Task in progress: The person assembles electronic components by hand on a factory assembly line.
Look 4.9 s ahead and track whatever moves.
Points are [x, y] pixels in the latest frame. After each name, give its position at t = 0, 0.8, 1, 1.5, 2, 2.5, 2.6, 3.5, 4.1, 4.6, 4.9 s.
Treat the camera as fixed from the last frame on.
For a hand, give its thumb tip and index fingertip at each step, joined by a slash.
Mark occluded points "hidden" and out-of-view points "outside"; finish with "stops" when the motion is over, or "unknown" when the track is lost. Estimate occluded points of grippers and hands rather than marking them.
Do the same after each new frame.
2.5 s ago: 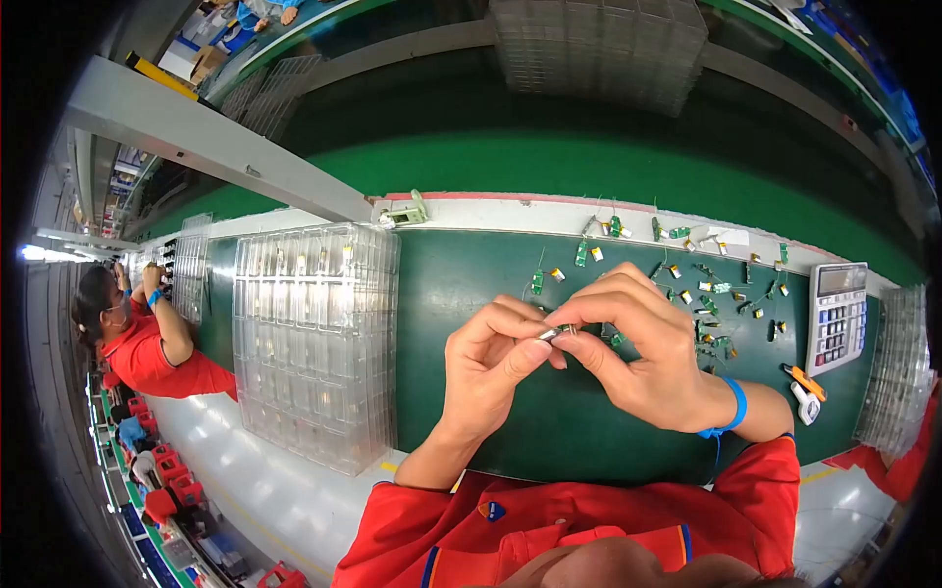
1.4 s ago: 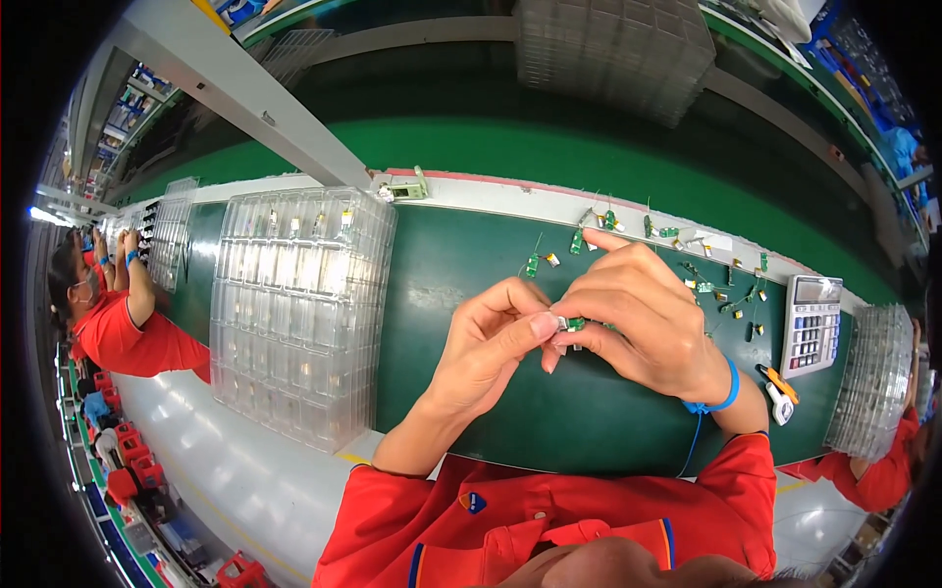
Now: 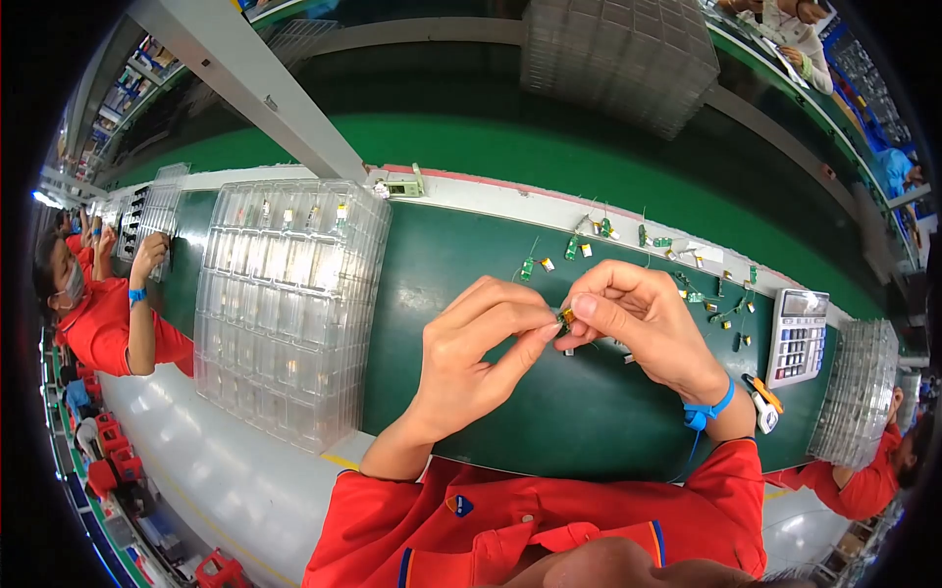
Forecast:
small green circuit board with battery: [567, 316] [585, 297] [573, 302] [240, 333] [215, 215] hidden hidden hidden [235, 212] stops
small green circuit board with battery: [531, 268] [531, 268] [531, 268] [531, 268] [549, 261] [569, 254] [542, 265] [568, 292] [547, 300] stops
left hand: [546, 328]/[544, 321] [457, 288]/[460, 278] [555, 343]/[557, 288] [236, 339]/[231, 320] [227, 216]/[219, 201] [246, 218]/[242, 207] [354, 377]/[362, 361] [540, 292]/[551, 272] [535, 300]/[547, 280] [531, 298]/[536, 289] [533, 300]/[538, 290]
right hand: [577, 303]/[567, 312] [600, 286]/[585, 297] [594, 290]/[573, 302] [555, 263]/[570, 253] [564, 259]/[574, 252] [584, 264]/[591, 254] [549, 283]/[563, 269] [602, 327]/[599, 300] [584, 324]/[574, 311] [582, 320]/[580, 311] [568, 318]/[578, 311]

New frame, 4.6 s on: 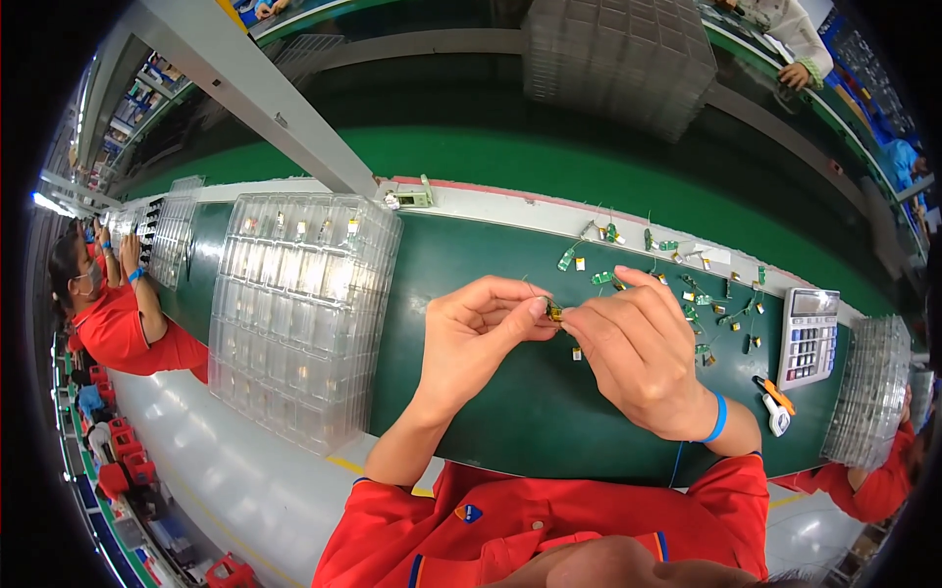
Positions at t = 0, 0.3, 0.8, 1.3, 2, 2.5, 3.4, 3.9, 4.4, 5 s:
small green circuit board with battery: [553, 312] [553, 311] [557, 299] [545, 303] [550, 300] [552, 304] [564, 324] [566, 327] [569, 350] [564, 332]
left hand: [535, 304]/[540, 295] [536, 305]/[541, 296] [538, 306]/[546, 290] [538, 316]/[529, 294] [538, 308]/[525, 298] [537, 312]/[520, 304] [544, 330]/[537, 314] [540, 326]/[544, 306] [549, 354]/[533, 337] [535, 335]/[539, 324]
right hand: [585, 325]/[582, 315] [571, 322]/[580, 316] [568, 309]/[572, 300] [559, 326]/[571, 303] [559, 319]/[570, 294] [558, 319]/[570, 294] [560, 337]/[570, 313] [564, 346]/[576, 319] [561, 368]/[575, 338] [565, 346]/[571, 324]

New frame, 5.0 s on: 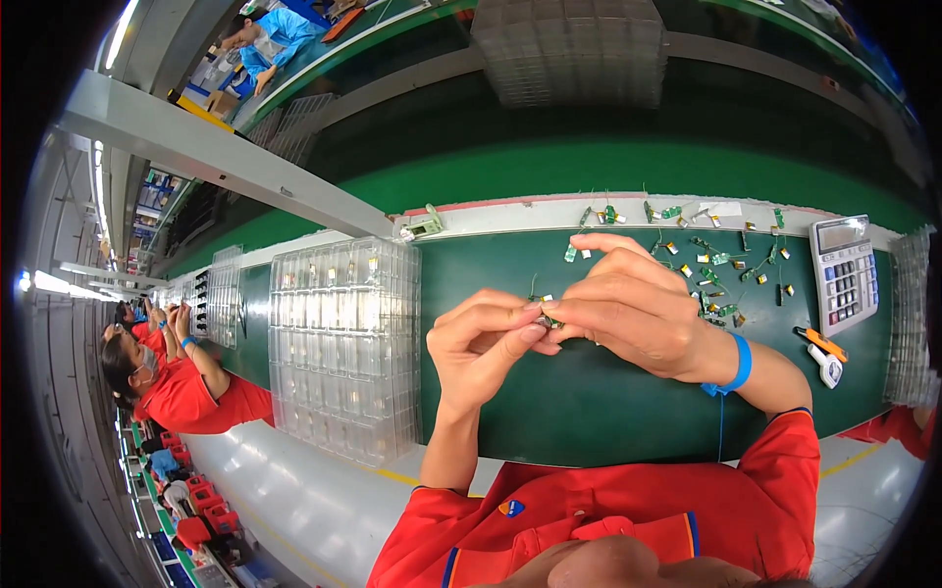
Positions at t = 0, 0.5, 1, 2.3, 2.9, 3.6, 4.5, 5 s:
small green circuit board with battery: [546, 319] [548, 317] [549, 319] [547, 293] [557, 298] [583, 282] [564, 305] [558, 314]
left hand: [535, 327]/[534, 316] [535, 318]/[527, 317] [540, 324]/[529, 320] [534, 306]/[536, 294] [548, 310]/[546, 299] [551, 315]/[550, 306] [551, 321]/[534, 300] [545, 328]/[537, 309]
right hand: [562, 332]/[556, 310] [562, 330]/[547, 305] [562, 330]/[544, 305] [555, 304]/[549, 284] [559, 303]/[562, 292] [580, 281]/[579, 273] [571, 320]/[561, 278] [574, 336]/[562, 295]

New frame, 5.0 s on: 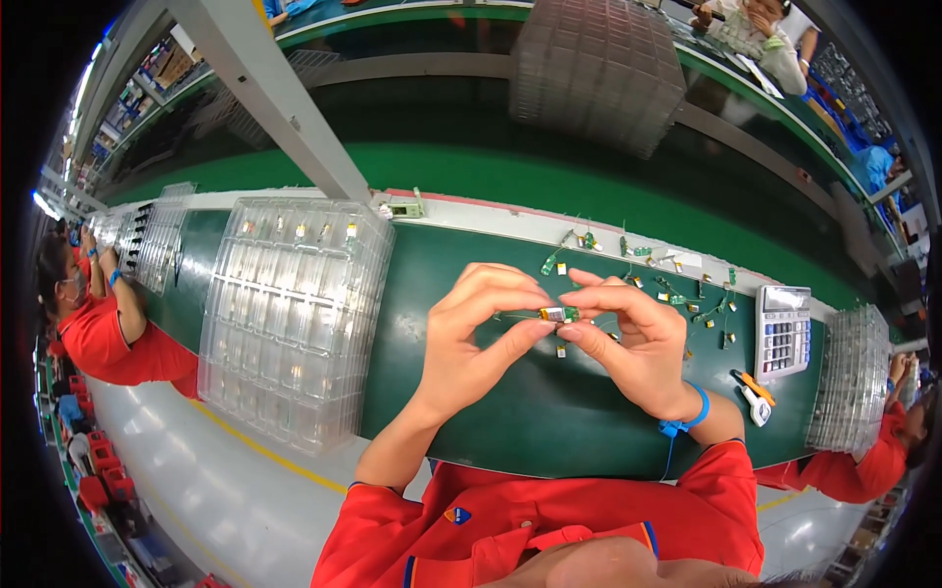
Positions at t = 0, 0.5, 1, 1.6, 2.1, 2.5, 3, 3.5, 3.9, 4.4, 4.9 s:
small green circuit board with battery: [559, 315] [210, 258] hidden hidden hidden hidden hidden hidden hidden hidden hidden
small green circuit board with battery: hidden [507, 306] [519, 305] [529, 319] [548, 311] [563, 304] [546, 308] [544, 312] [548, 313] stops
left hand: [541, 326]/[541, 306] [214, 261]/[209, 260] [238, 251]/[222, 252] [509, 324]/[508, 301] [518, 279]/[524, 275] [541, 292]/[550, 283] [532, 306]/[540, 289] [533, 309]/[542, 292] [537, 310]/[548, 297] [532, 315]/[540, 303] [533, 311]/[538, 300]
right hand: [568, 338]/[570, 297] [532, 308]/[521, 279] [538, 306]/[534, 296] [548, 333]/[548, 320] [563, 313]/[559, 297] [577, 318]/[577, 291] [572, 316]/[567, 304] [568, 339]/[559, 325] [572, 342]/[561, 330] [570, 338]/[558, 332] [580, 321]/[575, 313]

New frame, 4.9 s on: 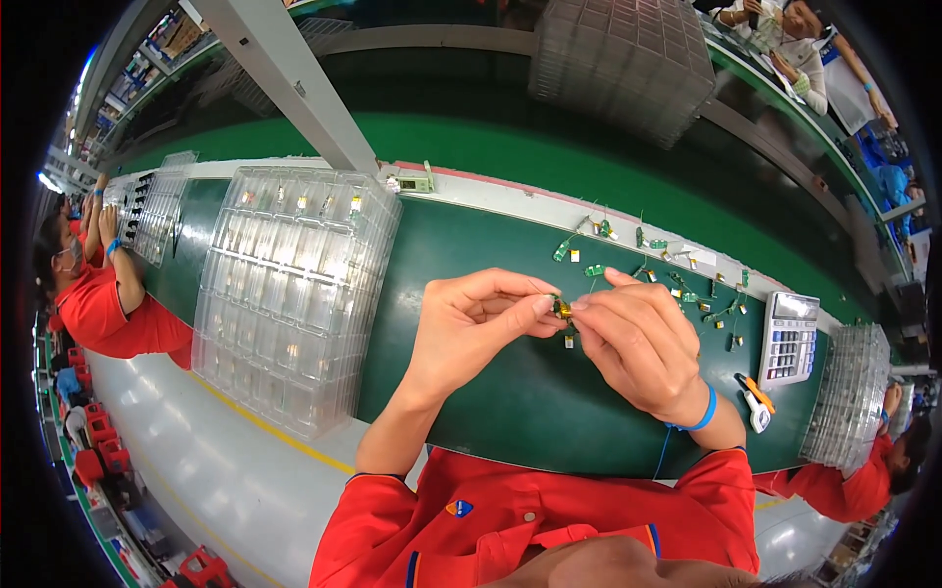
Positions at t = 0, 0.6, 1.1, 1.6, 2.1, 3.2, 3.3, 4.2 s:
left hand: [542, 302]/[549, 289] [544, 292]/[556, 274] [552, 300]/[552, 278] [544, 290]/[547, 272] [551, 297]/[544, 279] [557, 319]/[555, 309] [556, 320]/[554, 313] [556, 310]/[558, 289]
right hand: [590, 315]/[587, 308] [577, 308]/[582, 293] [568, 307]/[579, 289] [563, 311]/[579, 285] [565, 316]/[579, 288] [574, 334]/[576, 306] [573, 337]/[573, 307] [580, 316]/[578, 291]

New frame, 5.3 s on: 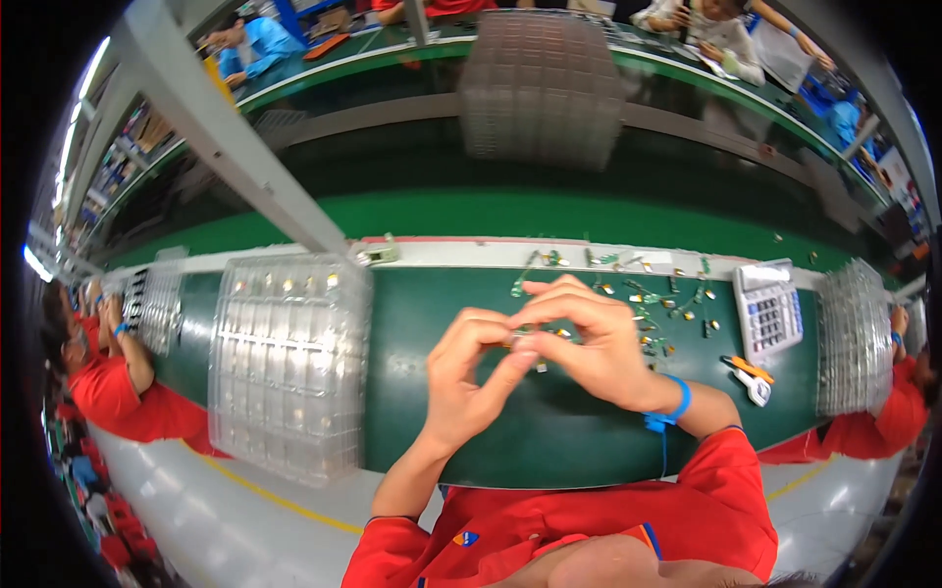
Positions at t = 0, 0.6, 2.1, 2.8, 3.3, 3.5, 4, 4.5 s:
small green circuit board with battery: [520, 337] [533, 344] [530, 329] [524, 334] [538, 314] [524, 318] [325, 343] hidden
left hand: [529, 352]/[516, 340] [517, 357]/[530, 358] [529, 347]/[518, 335] [504, 341]/[517, 347] [488, 349]/[500, 361] [483, 367]/[483, 349] [317, 354]/[312, 344] [241, 328]/[235, 334]
right hand: [526, 342]/[519, 322] [540, 360]/[528, 334] [528, 344]/[517, 326] [522, 350]/[515, 324] [549, 318]/[539, 299] [538, 328]/[533, 302] [488, 358]/[480, 319] [561, 241]/[570, 237]

